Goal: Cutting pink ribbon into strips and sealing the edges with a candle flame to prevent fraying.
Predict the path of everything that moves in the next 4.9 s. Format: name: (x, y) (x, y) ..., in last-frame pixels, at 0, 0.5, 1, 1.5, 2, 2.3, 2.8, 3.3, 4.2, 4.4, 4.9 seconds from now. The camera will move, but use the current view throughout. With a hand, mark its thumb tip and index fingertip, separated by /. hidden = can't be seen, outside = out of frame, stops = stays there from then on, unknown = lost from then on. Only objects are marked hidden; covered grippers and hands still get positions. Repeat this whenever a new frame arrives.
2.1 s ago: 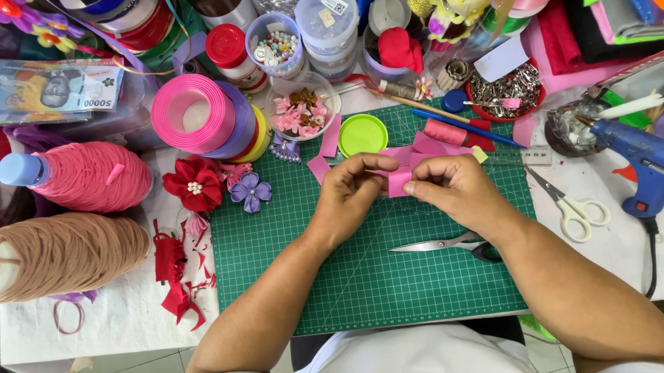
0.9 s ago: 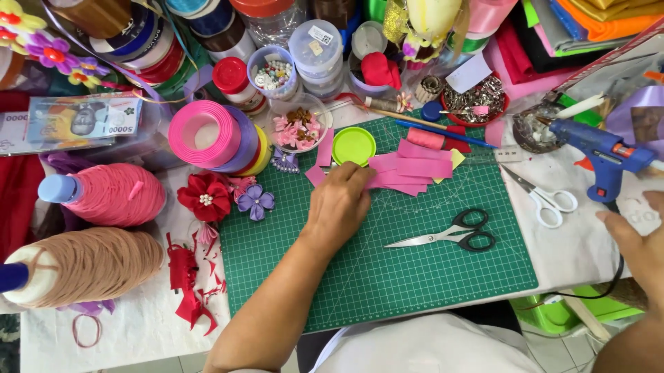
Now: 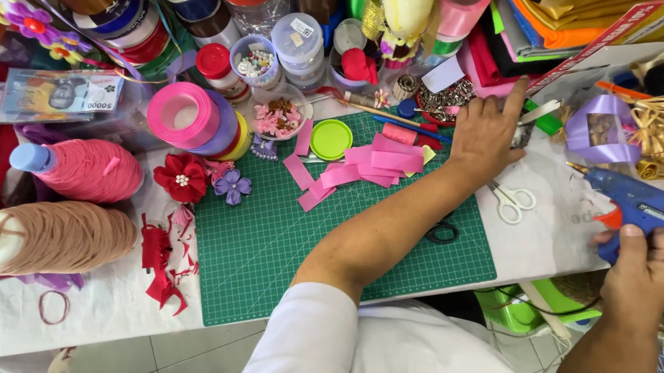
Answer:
blue hot glue gun: (629, 201) (620, 200) (562, 183) (549, 189) stops
white candle in a waxy round holder: (520, 131) (515, 135) (353, 203) (332, 223) (349, 203) (354, 205) (271, 187) (262, 166) (344, 132) (349, 129) (341, 137)
green lighter: (544, 118) (544, 118) (544, 118) (544, 118) (535, 111) (540, 111) (329, 154) (347, 211) (354, 248) (379, 199) (388, 112)
lime green round lid: (331, 139) (331, 139) (331, 139) (331, 139) (331, 139) (331, 139) (324, 148) (334, 205) (349, 218) stops
steel ruler: (434, 155) (434, 155) (434, 155) (434, 155) (434, 155) (434, 155) (434, 155) (390, 156) (409, 170) (462, 145) (462, 145)
pink ribbon strip: (315, 196) (315, 196) (315, 196) (315, 196) (315, 196) (315, 196) (315, 196) (351, 227) (373, 234) stops
pink ribbon strip: (299, 172) (299, 172) (299, 172) (299, 172) (299, 172) (299, 172) (306, 189) (314, 207) (324, 237) stops
pink ribbon strip: (397, 162) (397, 162) (397, 162) (397, 162) (397, 162) (397, 162) (403, 164) (409, 166) (412, 182) stops
left hand: (524, 157)/(522, 79) (517, 165)/(517, 76) (362, 232)/(335, 158) (340, 248)/(312, 188) (363, 236)/(335, 163) (370, 235)/(328, 165) (296, 211)/(197, 145) (293, 189)/(191, 124) (362, 156)/(317, 86) (365, 154)/(333, 88) (357, 157)/(325, 100)
right hand: (630, 228)/(622, 221) (605, 222)/(604, 214) (564, 205)/(574, 194) (572, 184)/(586, 180) (543, 124)/(547, 105) (533, 127)/(541, 109) (339, 157)/(306, 138) (345, 224)/(317, 193) (331, 239)/(315, 226) (360, 211)/(356, 198) (389, 119)/(379, 124)

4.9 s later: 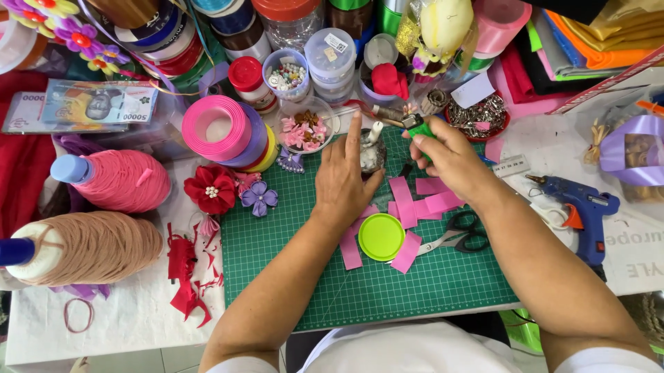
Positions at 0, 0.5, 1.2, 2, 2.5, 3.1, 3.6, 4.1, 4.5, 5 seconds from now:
green lighter: (418, 127) (400, 125) (392, 124) (391, 122) (394, 124) (390, 123) (401, 124) (477, 106) (470, 111) (478, 113)
left hand: (383, 171)/(356, 115) (392, 167)/(352, 115) (372, 177)/(328, 120) (376, 178)/(333, 119) (376, 178)/(335, 120) (377, 180)/(336, 121) (377, 180)/(336, 121) (369, 179)/(342, 125) (366, 161)/(370, 154) (374, 194)/(374, 193)
right hand: (419, 135)/(408, 140) (397, 105)/(398, 145) (393, 109)/(398, 147) (388, 105)/(402, 143) (395, 111)/(403, 149) (389, 106)/(411, 143) (400, 100)/(406, 139) (479, 110)/(483, 95) (476, 109)/(480, 99) (401, 201)/(420, 195)

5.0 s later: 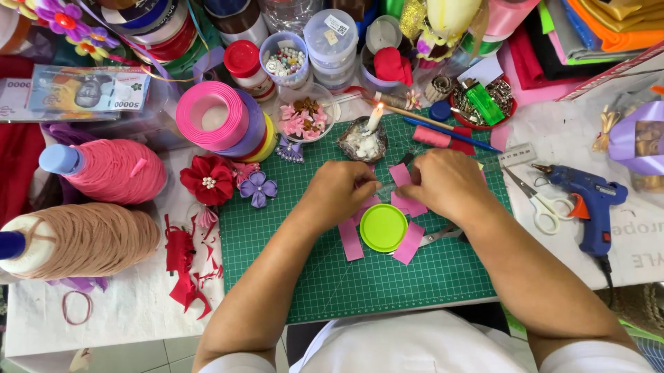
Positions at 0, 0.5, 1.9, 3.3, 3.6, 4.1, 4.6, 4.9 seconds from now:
pink ribbon strip: (404, 183) (405, 178) (416, 115) (405, 120) (402, 122) (398, 128) (398, 126) (401, 121)
left hand: (374, 185)/(374, 183) (389, 184)/(385, 173) (327, 169)/(296, 119) (339, 172)/(314, 126) stops
right hand: (401, 191)/(421, 186) (400, 186)/(411, 177) (411, 107)/(410, 110) (400, 115)/(399, 117) (396, 116)/(395, 119) (392, 122)/(391, 124) (392, 121)/(391, 123) (397, 115)/(396, 119)

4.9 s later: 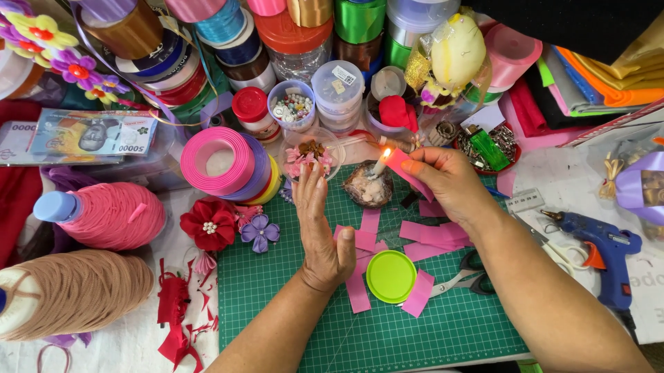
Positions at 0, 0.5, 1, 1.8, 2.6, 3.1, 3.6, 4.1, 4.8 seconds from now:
pink ribbon strip: (410, 173) (425, 176) (388, 208) (405, 188) (398, 186) (406, 181) (412, 176) (418, 181) (411, 180)
left hand: (349, 227)/(323, 178) (379, 227)/(370, 204) (371, 218)/(367, 206) (345, 212)/(326, 182) (345, 213)/(328, 183) (345, 214)/(329, 183) (344, 213)/(331, 183) (364, 215)/(369, 203) (360, 214)/(366, 201)
right hand: (403, 163)/(402, 166) (420, 163)/(423, 159) (393, 210)/(403, 185) (399, 173)/(396, 173) (390, 171)/(391, 172) (399, 165)/(398, 163) (406, 158)/(406, 157) (420, 168)/(418, 155) (429, 216)/(435, 210)

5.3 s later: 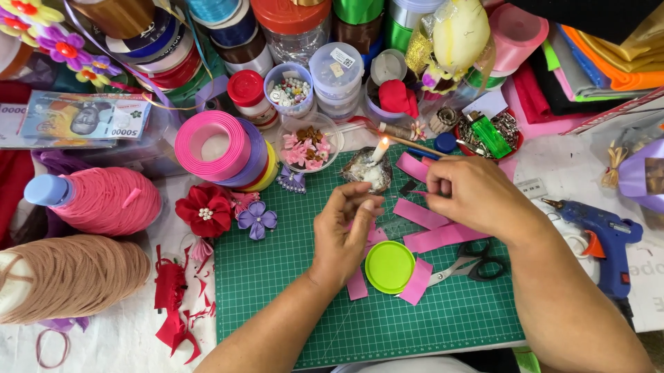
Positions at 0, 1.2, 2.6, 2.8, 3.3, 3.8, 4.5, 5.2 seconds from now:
pink ribbon strip: (430, 194) (394, 201) (403, 162) (404, 161) (406, 157) (408, 151) (406, 156) (388, 203)
left hand: (370, 204)/(370, 185) (374, 209)/(348, 168) (336, 200)/(310, 159) (337, 201)/(312, 159) (338, 202)/(317, 160) (339, 202)/(317, 160) (339, 202)/(318, 160) (373, 208)/(333, 163)
right hand: (429, 201)/(436, 200) (381, 201)/(376, 196) (396, 152)/(396, 151) (397, 150)/(398, 149) (401, 143)/(403, 142) (403, 135)/(405, 135) (401, 140)/(402, 139) (375, 198)/(373, 193)

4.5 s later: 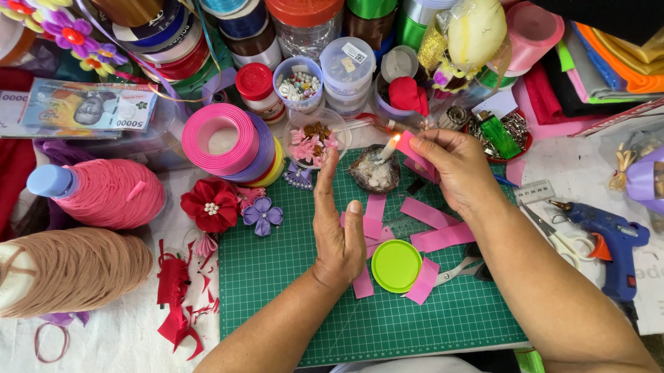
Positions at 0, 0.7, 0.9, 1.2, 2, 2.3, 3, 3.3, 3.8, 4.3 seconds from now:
pink ribbon strip: (417, 153) (400, 200) (401, 204) (415, 189) (406, 189) (431, 153) (422, 148) (420, 150) (417, 156) (411, 162)
left hand: (352, 199)/(331, 155) (384, 205)/(343, 158) (375, 202)/(343, 160) (389, 218)/(368, 166) (363, 194)/(331, 157) (351, 206)/(331, 159) stops
right hand: (412, 137)/(413, 137) (384, 195)/(383, 191) (395, 211)/(391, 205) (408, 193)/(412, 182) (398, 180)/(392, 186) (429, 141)/(424, 143) (415, 134)/(412, 137) (415, 135)/(412, 138) (411, 141)/(409, 145) (405, 152)/(402, 157)

